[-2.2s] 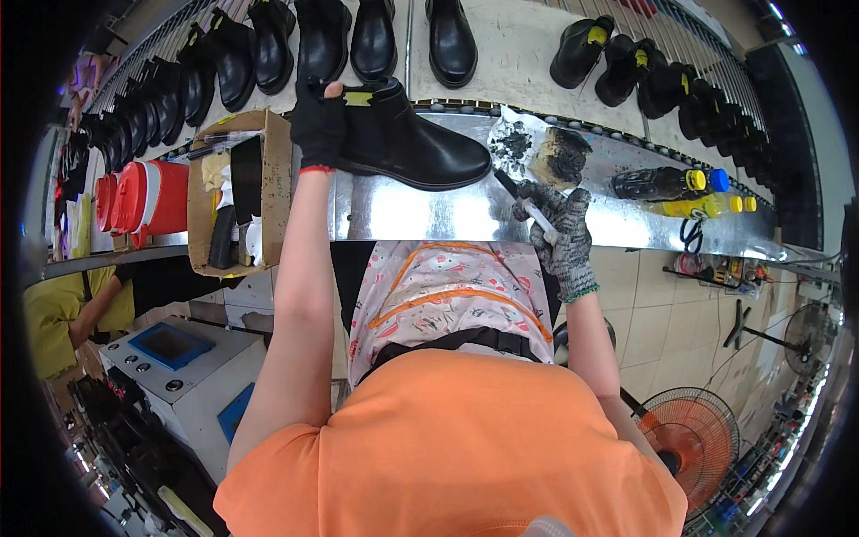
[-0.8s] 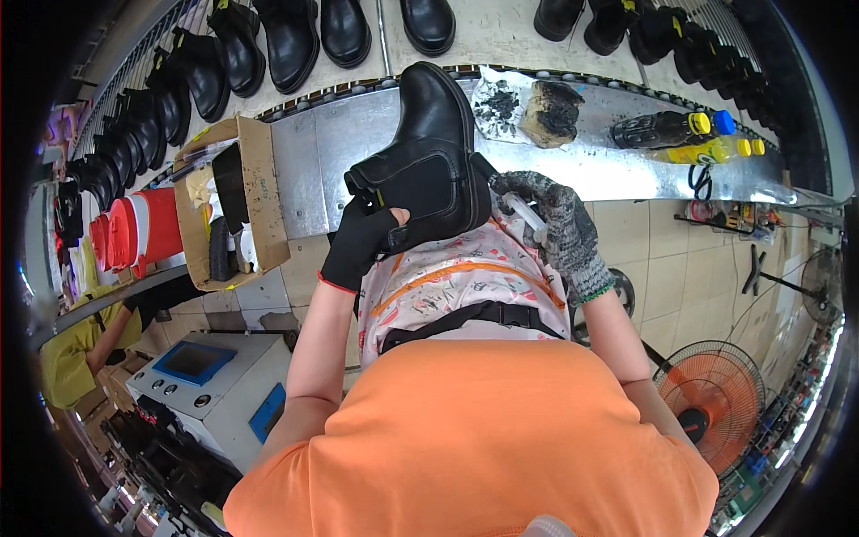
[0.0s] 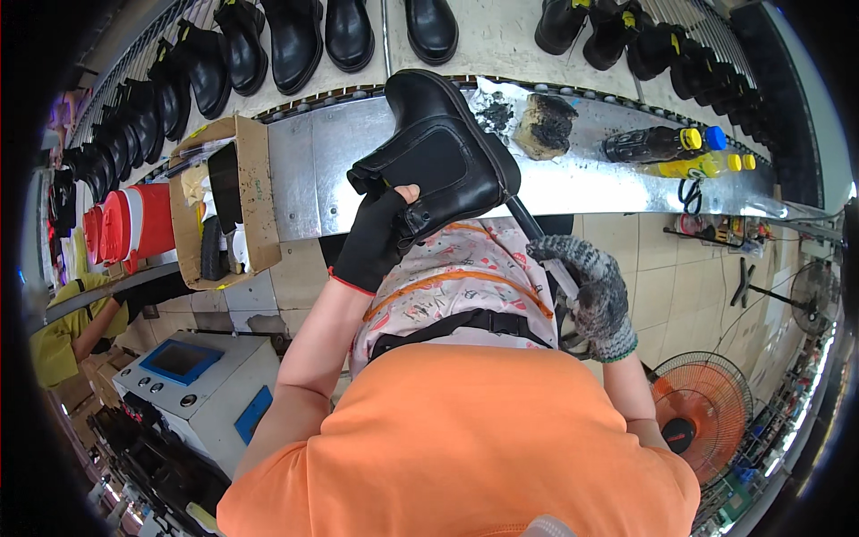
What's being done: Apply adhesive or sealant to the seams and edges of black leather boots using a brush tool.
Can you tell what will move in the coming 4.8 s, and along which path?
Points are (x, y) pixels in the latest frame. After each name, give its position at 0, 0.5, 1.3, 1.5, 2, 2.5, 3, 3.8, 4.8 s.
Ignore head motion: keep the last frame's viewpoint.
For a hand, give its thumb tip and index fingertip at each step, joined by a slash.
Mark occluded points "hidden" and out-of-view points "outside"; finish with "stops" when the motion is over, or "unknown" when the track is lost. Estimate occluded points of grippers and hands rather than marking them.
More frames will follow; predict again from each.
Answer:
black leather ankle boot: (438, 154) (436, 141) outside (521, 6) stops
black leather ankle boot: (431, 27) (431, 27) (431, 27) outside (440, 4) (384, 151) (370, 167) (410, 150) (397, 144)
black and white brush tool: (541, 244) (582, 204) (543, 174) (539, 178) (539, 174) (548, 181) (543, 184) (537, 149) (515, 129)
left hand: (411, 192)/(421, 175) (391, 164)/(415, 162) (515, 8)/outside outside (423, 18)/(396, 17) (385, 158)/(364, 137) (375, 47)/(391, 81) (291, 169)/(388, 142) (277, 154)/(374, 131)
right hand: (554, 274)/(543, 250) (587, 240)/(594, 194) (538, 183)/(531, 178) (543, 184)/(530, 181) (544, 182)/(530, 178) (535, 189)/(549, 169) (538, 194)/(556, 167) (563, 197)/(540, 144) (532, 202)/(518, 141)

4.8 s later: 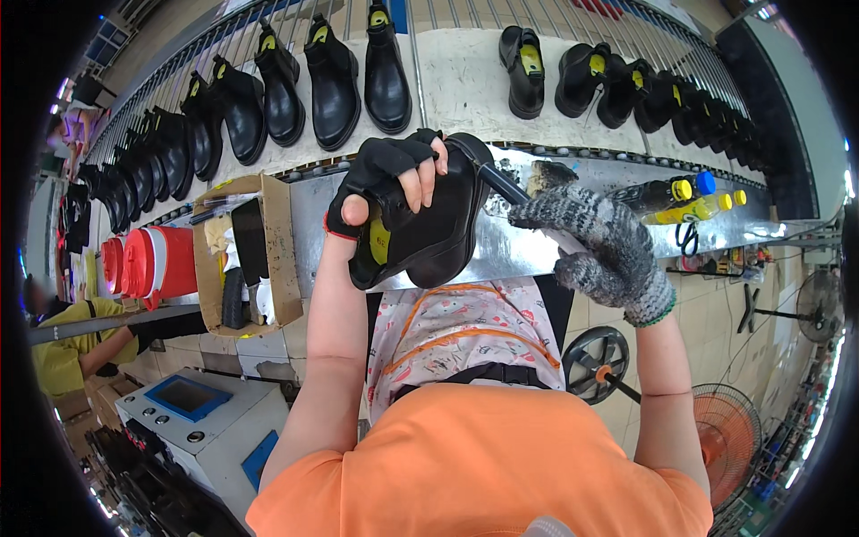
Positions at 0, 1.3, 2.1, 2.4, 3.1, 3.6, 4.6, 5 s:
black leather ankle boot: (427, 219) (376, 189) (386, 190) (399, 211) (425, 229) (428, 232) (445, 214) (455, 191)
black and white brush tool: (530, 209) (481, 253) (506, 243) (513, 230) (495, 240) (499, 266) (538, 304) (556, 230)
left hand: (329, 228)/(407, 207) (265, 132)/(315, 138) (314, 151)/(301, 140) (360, 202)/(318, 194) (406, 267)/(368, 247) (401, 303)/(394, 258) (433, 266)/(434, 240) (429, 235)/(431, 195)
right hand: (545, 271)/(533, 219) (497, 247)/(478, 249) (557, 219)/(505, 230) (553, 211)/(514, 222) (496, 262)/(491, 233) (527, 250)/(496, 253) (552, 345)/(539, 312) (548, 255)/(558, 228)

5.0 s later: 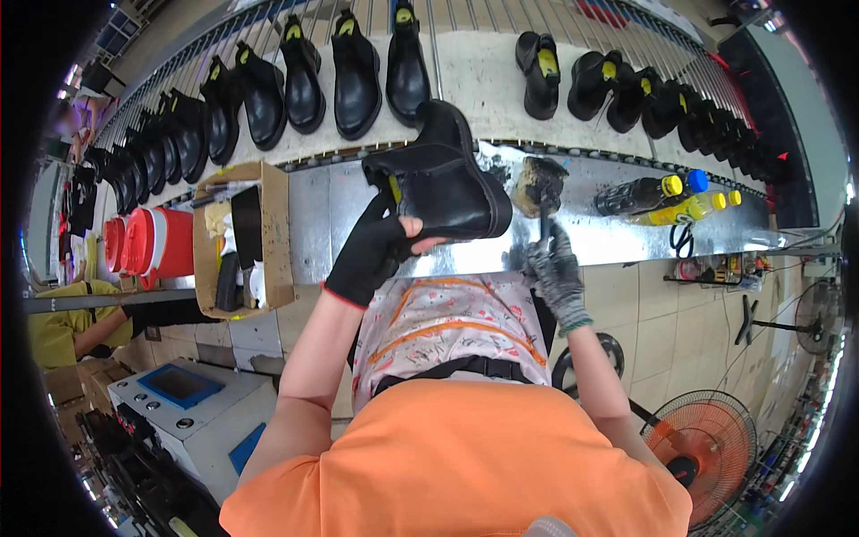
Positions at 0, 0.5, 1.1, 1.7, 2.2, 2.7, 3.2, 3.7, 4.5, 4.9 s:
black leather ankle boot: (443, 181) (485, 68) (500, 76) stops
black leather ankle boot: (408, 67) (408, 67) (416, 60) (384, 131) (374, 225) (372, 228) (390, 219) (393, 213) (375, 195) (364, 192)
black and white brush tool: (545, 226) (538, 239) (522, 254) (527, 236) (546, 246) (556, 235) (530, 210) (503, 210) (453, 210) (438, 233)
left hand: (415, 222)/(420, 185) (512, 86)/(483, 59) (428, 60)/(386, 48) (394, 138)/(379, 117) (370, 189)/(375, 174) (354, 117)/(383, 164) (346, 133)/(381, 194) (341, 135)/(381, 195) (300, 119)/(340, 168) (277, 125)/(318, 160)
right hand: (536, 250)/(547, 224) (521, 249)/(527, 236) (508, 259)/(516, 244) (514, 248)/(514, 241) (537, 256)/(557, 234) (553, 248)/(569, 230) (539, 253)/(533, 212) (523, 254)/(504, 216) (468, 250)/(448, 220) (464, 244)/(437, 235)

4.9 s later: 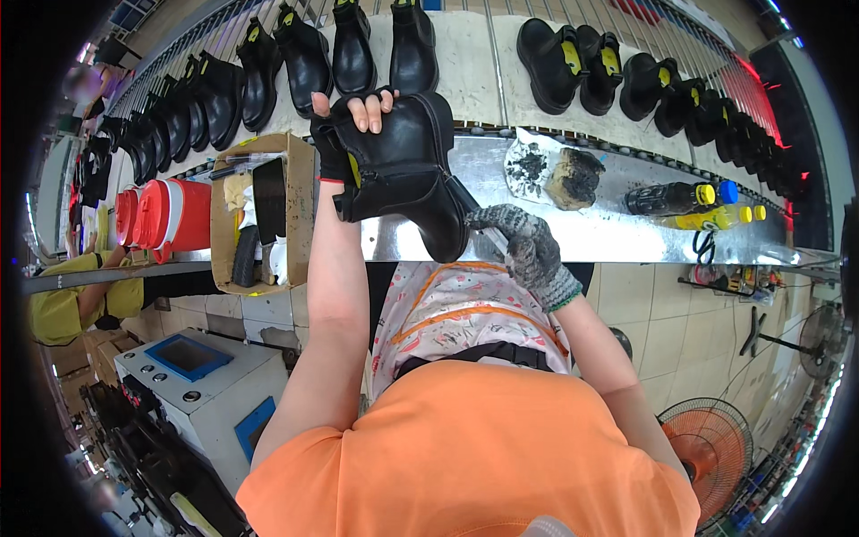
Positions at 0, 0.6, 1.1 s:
black and white brush tool: (481, 219) (505, 244) (521, 239)
left hand: (312, 94)/(356, 133) (303, 92)/(345, 114) (343, 88)/(366, 93)
right hand: (508, 233)/(478, 221) (517, 254)/(501, 243) (580, 218)/(521, 229)

